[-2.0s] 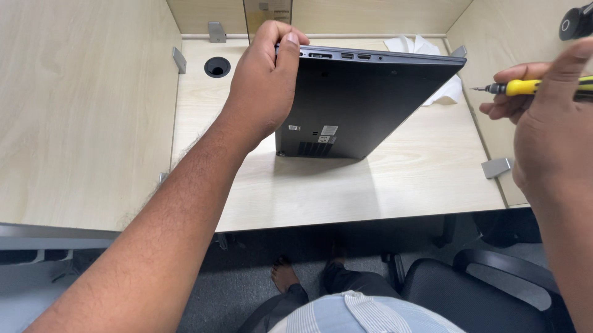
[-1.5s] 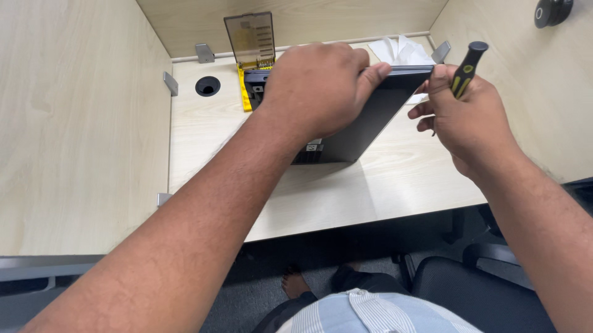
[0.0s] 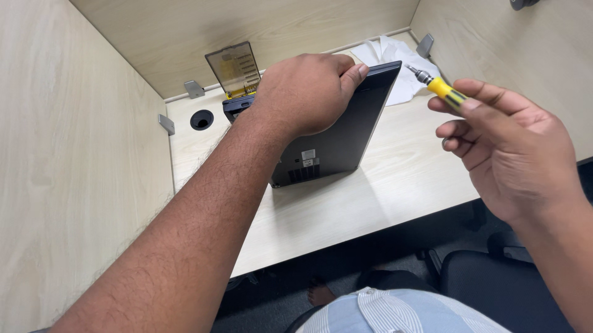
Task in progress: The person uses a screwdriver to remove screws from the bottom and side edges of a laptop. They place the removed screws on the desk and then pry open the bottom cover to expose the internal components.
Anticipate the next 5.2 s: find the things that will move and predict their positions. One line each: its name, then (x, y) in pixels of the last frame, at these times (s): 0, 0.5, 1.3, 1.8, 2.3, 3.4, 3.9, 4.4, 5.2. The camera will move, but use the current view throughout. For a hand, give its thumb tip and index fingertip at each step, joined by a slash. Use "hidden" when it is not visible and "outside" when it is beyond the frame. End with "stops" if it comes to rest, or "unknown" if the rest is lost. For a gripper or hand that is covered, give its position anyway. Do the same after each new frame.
yellow and black screwdriver: (449, 94) (447, 105) (427, 101) (425, 106) (440, 92) (445, 95) (422, 101) (437, 97) (422, 97)
left hand: (359, 70)/(347, 70) (365, 67)/(353, 71) (366, 67)/(352, 71) (369, 68)/(356, 79) (369, 72)/(357, 83) (368, 79)/(356, 90) (367, 71)/(352, 83) (370, 77)/(354, 92) (370, 75)/(359, 87)
right hand: (475, 103)/(457, 86) (430, 109)/(437, 96) (419, 113)/(428, 104) (415, 112)/(429, 104) (422, 103)/(427, 93) (437, 104)/(436, 91) (412, 107)/(426, 107) (428, 109)/(429, 95) (413, 105)/(416, 94)

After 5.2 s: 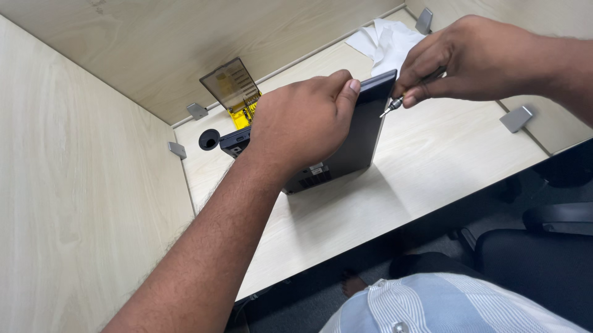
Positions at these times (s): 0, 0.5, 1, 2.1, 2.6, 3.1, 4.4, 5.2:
yellow and black screwdriver: (417, 88) (438, 106) (425, 110) (436, 80) (434, 92) (428, 92) (433, 104) (437, 84)
right hand: (409, 99)/(410, 85) (427, 112)/(430, 95) (416, 118)/(419, 103) (432, 94)/(419, 81) (421, 110)/(423, 90) (424, 109)/(425, 96) (412, 108)/(427, 93) (418, 105)/(433, 88)

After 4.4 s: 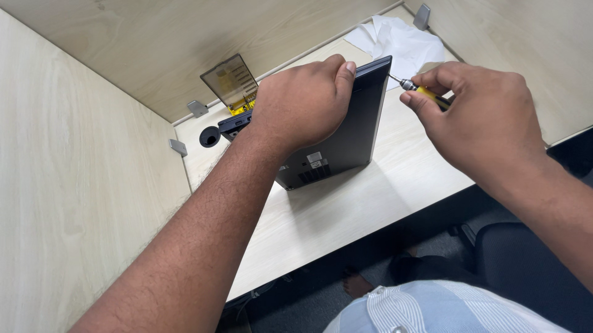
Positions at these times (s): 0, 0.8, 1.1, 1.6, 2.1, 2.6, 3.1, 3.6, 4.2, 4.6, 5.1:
black laptop: (335, 143) (338, 147) (336, 154) (326, 144) (318, 132) (323, 139) (326, 141) (315, 130) stops
yellow and black screwdriver: (426, 94) (431, 76) (420, 86) (424, 81) (432, 78) (427, 88) (433, 80) (429, 84) (429, 91) stops
left hand: (346, 68)/(335, 85) (352, 77)/(339, 93) (365, 87)/(346, 89) (361, 95)/(356, 84) (359, 78)/(360, 86) (358, 74)/(367, 72) (377, 85)/(372, 84) (377, 89)/(372, 87) (377, 72)/(369, 77) stops

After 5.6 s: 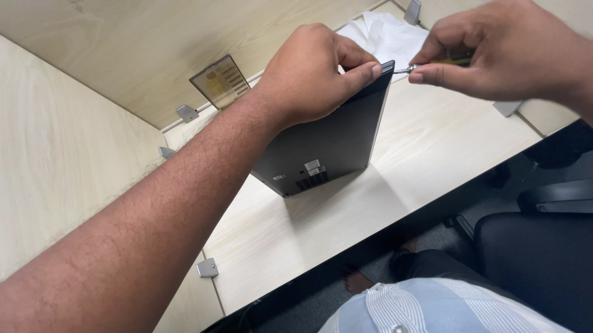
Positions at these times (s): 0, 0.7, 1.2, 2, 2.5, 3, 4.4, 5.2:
yellow and black screwdriver: (441, 63) (433, 68) (430, 64) (447, 86) (450, 85) (439, 86) (439, 50) (406, 57)
left hand: (377, 69)/(374, 71) (384, 71)/(379, 76) (384, 71)/(375, 81) (381, 68)/(371, 72) (380, 64)/(370, 69) (382, 65)/(371, 69) (381, 66)/(373, 73) (382, 69)/(364, 79)
right hand: (417, 85)/(430, 67) (396, 101)/(436, 72) (400, 103)/(439, 65) (445, 104)/(434, 72) (438, 98)/(439, 71) (432, 98)/(434, 77) (439, 66)/(428, 56) (412, 70)/(401, 64)

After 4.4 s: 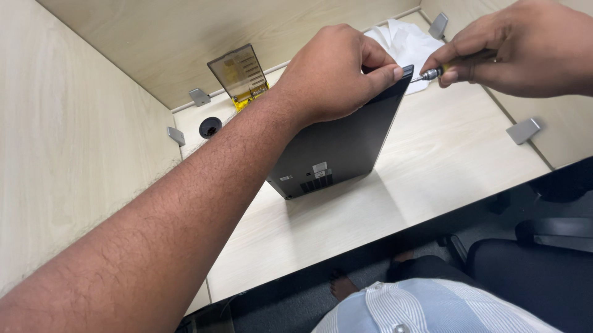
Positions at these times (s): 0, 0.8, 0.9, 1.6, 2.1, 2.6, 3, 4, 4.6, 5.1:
black laptop: (329, 139) (331, 133) (330, 134) (334, 136) (315, 127) (305, 135) (307, 135) (297, 139) (294, 139) (285, 151)
yellow and black screwdriver: (449, 67) (417, 69) (426, 67) (442, 66) (436, 49) (426, 50) (424, 50) (292, 98) (285, 108) (268, 122)
left hand: (398, 72)/(388, 78) (399, 75)/(379, 84) (396, 66)/(377, 81) (380, 35)/(356, 65) (227, 147)/(225, 136) (235, 143)/(231, 139) (230, 139)/(227, 134) (225, 119)/(230, 123) (223, 119)/(226, 123) (220, 119)/(232, 124)
right hand: (447, 81)/(438, 71) (422, 81)/(411, 75) (425, 83)/(415, 73) (394, 75)/(397, 61) (384, 65)/(389, 47) (382, 67)/(387, 47) (383, 68)/(383, 50) (293, 110)/(287, 94) (281, 119)/(281, 101) (275, 127)/(293, 118)

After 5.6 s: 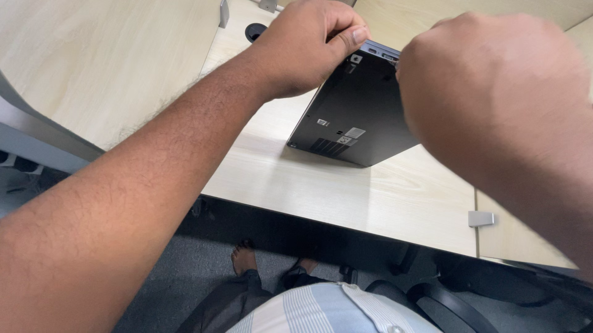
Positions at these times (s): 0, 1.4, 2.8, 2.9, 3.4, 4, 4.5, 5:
black laptop: (369, 104) (392, 108) (361, 161) (374, 156) (364, 154) (343, 165) (332, 170) (328, 174)
yellow and black screwdriver: hidden (484, 95) (466, 191) (466, 188) (447, 191) (428, 194) (398, 199) (389, 198)
right hand: (434, 91)/(446, 97) (453, 99)/(491, 65) (452, 195)/(429, 182) (451, 197)/(429, 185) (448, 180)/(415, 164) (416, 187)/(413, 193) (390, 195)/(396, 200) (385, 199)/(395, 206)

